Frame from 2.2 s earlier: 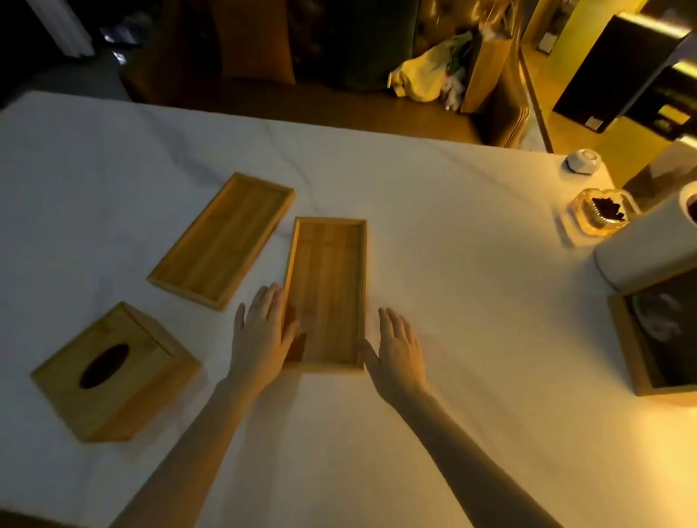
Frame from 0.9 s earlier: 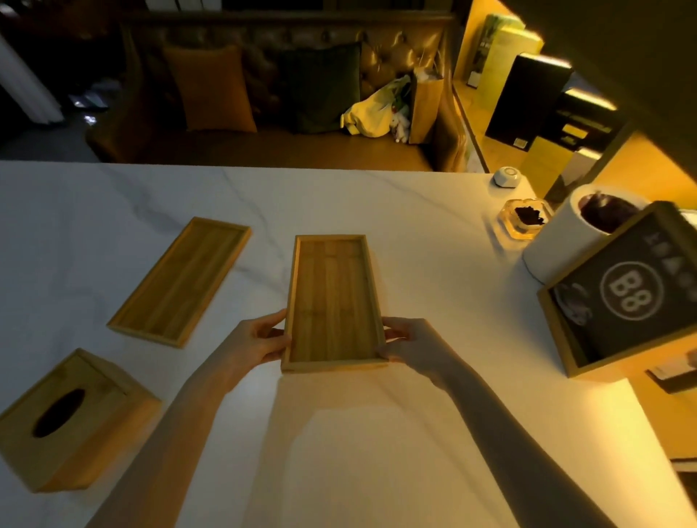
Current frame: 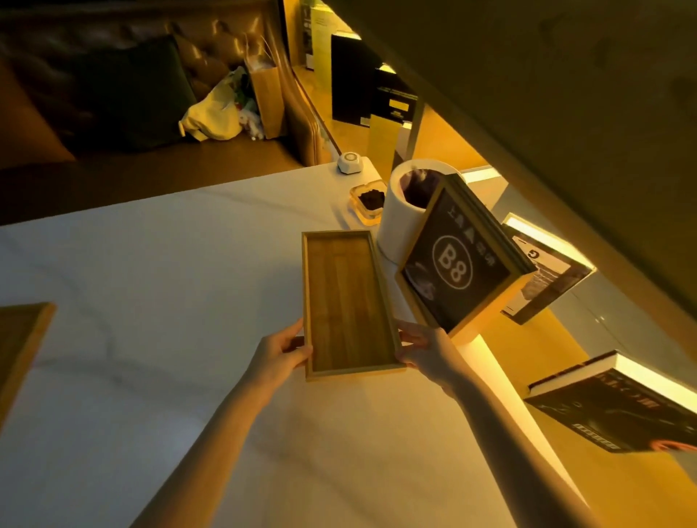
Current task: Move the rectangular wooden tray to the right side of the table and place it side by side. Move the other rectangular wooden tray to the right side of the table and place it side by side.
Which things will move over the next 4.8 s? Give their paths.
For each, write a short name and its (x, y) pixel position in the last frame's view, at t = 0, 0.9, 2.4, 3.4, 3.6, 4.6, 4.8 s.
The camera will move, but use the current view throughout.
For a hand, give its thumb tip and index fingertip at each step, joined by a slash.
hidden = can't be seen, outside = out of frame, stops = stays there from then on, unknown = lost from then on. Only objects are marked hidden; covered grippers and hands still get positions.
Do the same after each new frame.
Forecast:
rectangular wooden tray: (346, 302) (354, 296) (363, 298) (366, 298) stops
left hand: (308, 350)/(304, 319) (329, 339)/(324, 313) (364, 387)/(344, 347) (364, 387)/(351, 345) (356, 372)/(349, 350) outside outside
right hand: (400, 352)/(391, 322) (412, 341)/(404, 322) (404, 376)/(413, 351) (404, 375)/(415, 346) (400, 362)/(407, 351) outside outside

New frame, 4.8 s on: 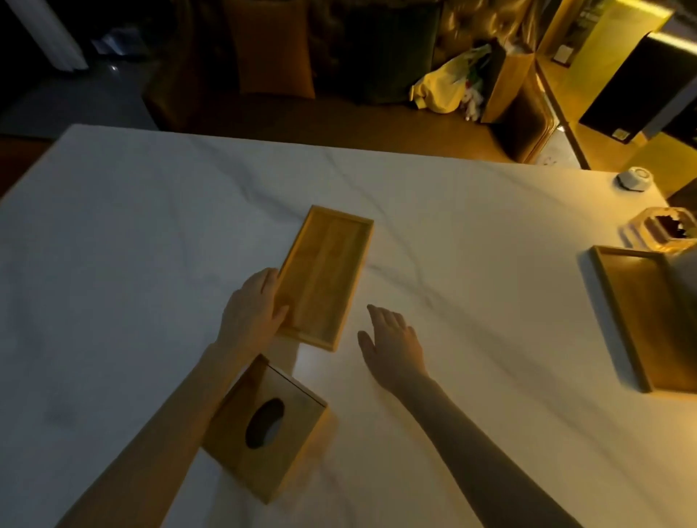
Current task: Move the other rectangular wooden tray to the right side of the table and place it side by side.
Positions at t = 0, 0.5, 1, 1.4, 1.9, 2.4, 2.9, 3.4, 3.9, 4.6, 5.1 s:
rectangular wooden tray: (323, 275) (322, 278) (325, 268) (362, 257) (474, 264) (542, 292) (549, 302) (543, 302) (546, 304) (556, 305) (566, 309)
left hand: (286, 304)/(274, 268) (266, 315)/(261, 307) (271, 305)/(273, 294) (319, 311)/(317, 298) (458, 329)/(450, 313) (547, 348)/(538, 335) (554, 349)/(544, 339) (541, 349)/(528, 337) (542, 353)/(530, 345) (571, 395)/(540, 351) (585, 403)/(554, 359)
right hand: (362, 327)/(372, 300) (322, 341)/(338, 318) (340, 323)/(341, 316) (395, 328)/(397, 318) (547, 348)/(543, 336) (628, 371)/(616, 362) (627, 370)/(614, 365) (618, 367)/(605, 368) (618, 373)/(609, 383) (600, 400)/(609, 366) (617, 408)/(618, 378)

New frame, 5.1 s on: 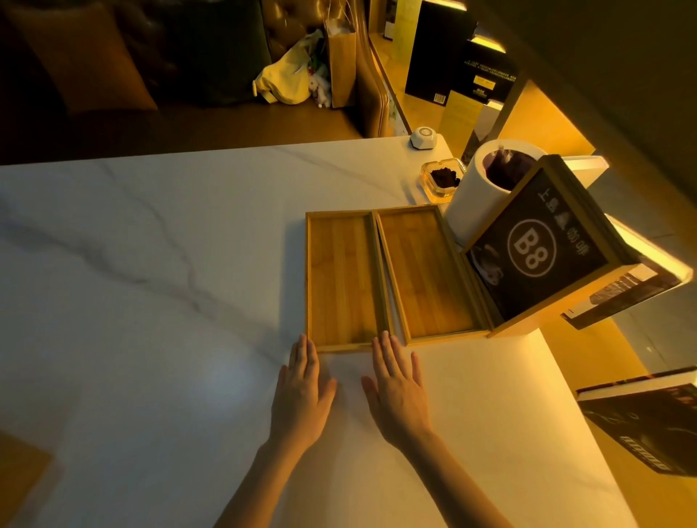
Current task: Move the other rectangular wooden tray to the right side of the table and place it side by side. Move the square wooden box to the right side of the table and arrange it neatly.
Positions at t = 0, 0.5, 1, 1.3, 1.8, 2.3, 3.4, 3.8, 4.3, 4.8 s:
square wooden tissue box: (17, 472) (17, 472) (17, 472) (17, 472) (17, 472) (17, 472) (57, 442) (136, 402) (297, 386) (416, 393)
left hand: (337, 373)/(310, 336) (349, 378)/(323, 339) (349, 379)/(323, 339) (341, 382)/(323, 338) (249, 367)/(254, 351) outside outside outside (186, 442)/(183, 478) (374, 430)/(373, 470)
right hand: (361, 371)/(378, 339) (377, 378)/(390, 348) (373, 377)/(389, 338) (375, 365)/(387, 329) (311, 346)/(322, 345) (44, 403)/(66, 381) outside/(1, 458) (70, 424)/(93, 414) (300, 415)/(304, 408) (472, 414)/(469, 412)

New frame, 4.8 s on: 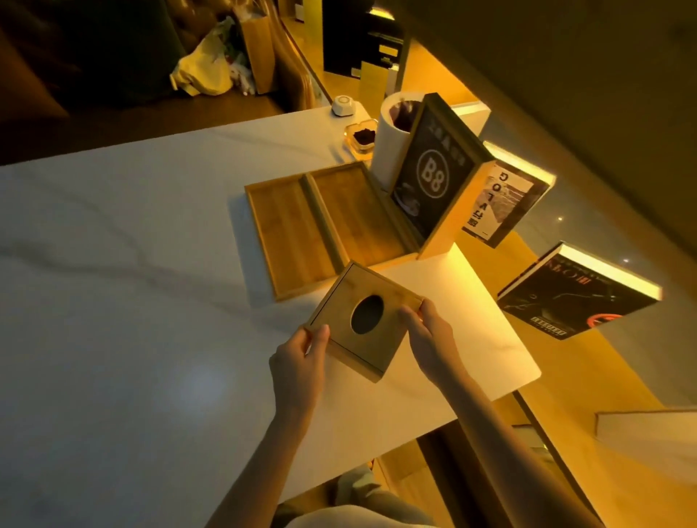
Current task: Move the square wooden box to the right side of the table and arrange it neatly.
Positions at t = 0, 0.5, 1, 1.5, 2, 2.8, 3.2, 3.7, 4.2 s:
square wooden tissue box: (367, 317) (409, 307) (413, 305) (417, 302) (412, 300) (417, 296) (437, 282) (455, 270) (456, 269)
left hand: (324, 327)/(327, 355) (383, 308)/(383, 327) (391, 306)/(392, 325) (428, 321)/(391, 287) (405, 311)/(390, 270) (422, 316)/(400, 272) (432, 292)/(423, 254) (452, 278)/(442, 243) (455, 278)/(443, 243)
right hand: (398, 299)/(398, 302) (453, 284)/(449, 284) (458, 285)/(455, 284) (461, 309)/(469, 276) (442, 319)/(466, 297) (424, 323)/(447, 295) (447, 304)/(468, 276) (470, 285)/(492, 261) (471, 283)/(487, 258)

